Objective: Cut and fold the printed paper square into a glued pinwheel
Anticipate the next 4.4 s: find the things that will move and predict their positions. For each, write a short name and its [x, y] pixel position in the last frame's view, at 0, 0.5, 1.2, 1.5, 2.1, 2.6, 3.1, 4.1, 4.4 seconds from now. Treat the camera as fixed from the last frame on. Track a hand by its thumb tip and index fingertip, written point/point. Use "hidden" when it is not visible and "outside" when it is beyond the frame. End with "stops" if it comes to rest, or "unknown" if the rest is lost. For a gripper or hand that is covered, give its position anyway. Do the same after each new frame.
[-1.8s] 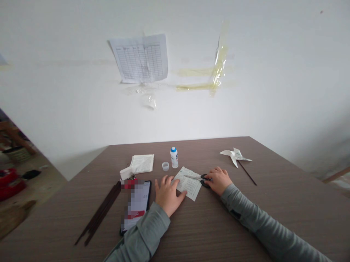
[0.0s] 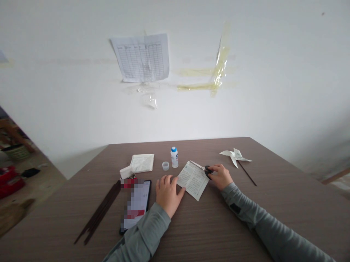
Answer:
printed paper square: [193, 180] [193, 172] [193, 167] [192, 168] [186, 167] [181, 162] [177, 158] stops
black-handled scissors: [205, 169] [208, 165] [211, 163] [211, 163] [211, 166] [202, 175] [198, 183] [193, 186] [193, 187]
left hand: [179, 187]/[178, 180] [182, 184]/[184, 181] [189, 181]/[188, 182] [195, 183]/[189, 181] [193, 180]/[185, 182] [189, 175]/[182, 177] [186, 171]/[179, 173] [185, 169]/[177, 172] [185, 168]/[177, 172]
right hand: [207, 174]/[204, 170] [207, 170]/[206, 167] [205, 166]/[207, 165] [204, 167]/[206, 166] [206, 170]/[209, 174] [199, 183]/[198, 175] [191, 185]/[193, 187] [189, 196]/[191, 193] [188, 196]/[191, 194]

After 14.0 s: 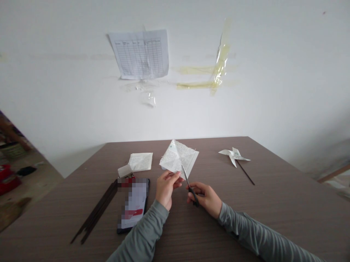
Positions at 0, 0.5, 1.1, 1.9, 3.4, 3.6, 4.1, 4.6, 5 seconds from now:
printed paper square: [179, 158] [180, 159] [180, 158] [180, 159] [175, 158] [180, 161] [190, 168] [190, 164] [187, 168]
black-handled scissors: [188, 183] [188, 183] [189, 182] [189, 183] hidden [199, 177] [206, 168] [207, 167] [205, 169]

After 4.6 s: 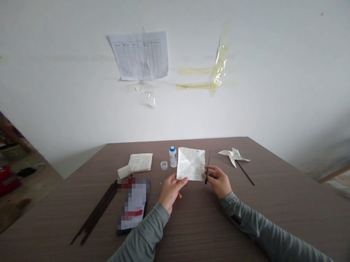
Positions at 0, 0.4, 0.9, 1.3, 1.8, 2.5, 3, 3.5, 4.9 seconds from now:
printed paper square: [191, 164] [188, 169] [190, 166] [189, 166] [179, 161] [173, 157] stops
black-handled scissors: [208, 168] [206, 170] [208, 169] [206, 169] [201, 176] [193, 187] stops
left hand: [190, 178]/[185, 177] [187, 178]/[183, 177] [190, 179]/[184, 177] [192, 181]/[187, 179] [185, 175]/[178, 174] [179, 170]/[173, 173] stops
right hand: [199, 174]/[204, 169] [196, 174]/[201, 170] [198, 171]/[203, 169] [196, 172]/[201, 170] [194, 179]/[196, 177] [189, 197]/[190, 195] [187, 199]/[189, 195] stops

